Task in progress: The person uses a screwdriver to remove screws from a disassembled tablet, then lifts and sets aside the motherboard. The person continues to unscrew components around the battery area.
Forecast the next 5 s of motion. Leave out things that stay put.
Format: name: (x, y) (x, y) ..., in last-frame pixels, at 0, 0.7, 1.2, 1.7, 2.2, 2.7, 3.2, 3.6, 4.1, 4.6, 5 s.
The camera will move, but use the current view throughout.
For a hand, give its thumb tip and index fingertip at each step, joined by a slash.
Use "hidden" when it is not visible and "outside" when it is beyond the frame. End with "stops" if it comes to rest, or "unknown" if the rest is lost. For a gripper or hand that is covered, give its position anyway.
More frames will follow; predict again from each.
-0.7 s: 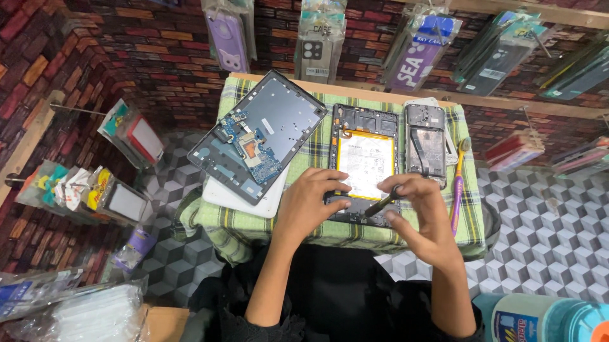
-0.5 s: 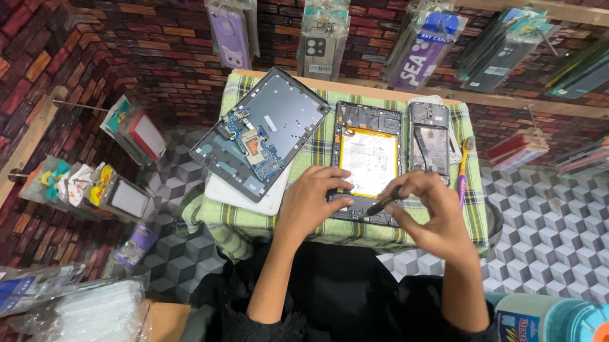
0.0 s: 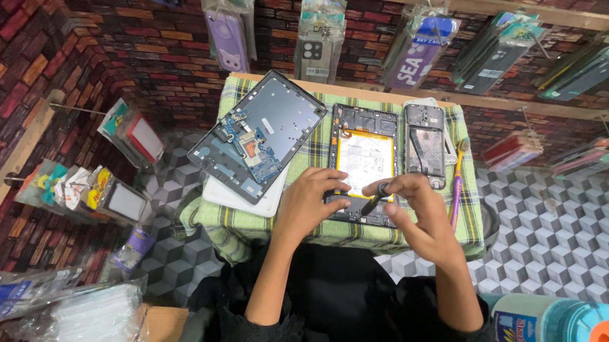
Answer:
black and green precision screwdriver: (373, 202) (377, 205) (376, 206) (379, 206) (379, 206) (377, 206) (390, 200) (385, 188) (399, 172) (395, 172) (399, 187)
left hand: (349, 204)/(347, 192) (347, 204)/(346, 191) (347, 204)/(345, 191) (346, 204)/(346, 193) (347, 204)/(346, 192) (345, 205)/(346, 193) (347, 208)/(347, 196) (347, 210)/(348, 202) (316, 164)/(313, 158) (269, 136)/(272, 134) (350, 184)/(347, 178)
right hand: (385, 208)/(391, 193) (385, 214)/(399, 198) (371, 217)/(394, 193) (376, 215)/(402, 192) (375, 217)/(400, 194) (382, 215)/(396, 192) (382, 208)/(420, 185) (372, 198)/(415, 175) (385, 179)/(435, 156) (379, 179)/(426, 157) (379, 191)/(427, 171)

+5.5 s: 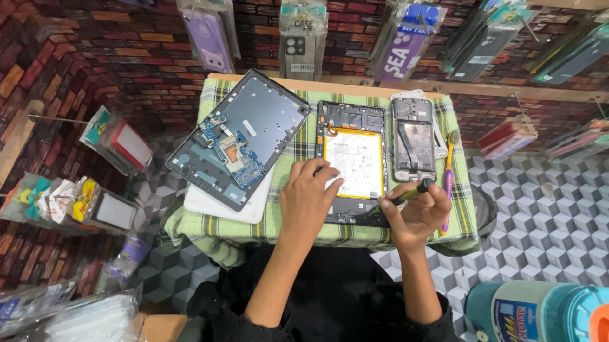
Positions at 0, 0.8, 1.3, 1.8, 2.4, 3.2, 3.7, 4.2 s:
black and green precision screwdriver: (404, 197) (427, 213) (425, 210) (424, 210) (423, 209) (400, 204) stops
right hand: (382, 199)/(429, 181) (408, 216)/(477, 200) (404, 212)/(469, 201) (402, 212)/(466, 202) (402, 210)/(462, 198) (405, 211)/(426, 189) (408, 214)/(435, 195) (407, 210)/(433, 197)

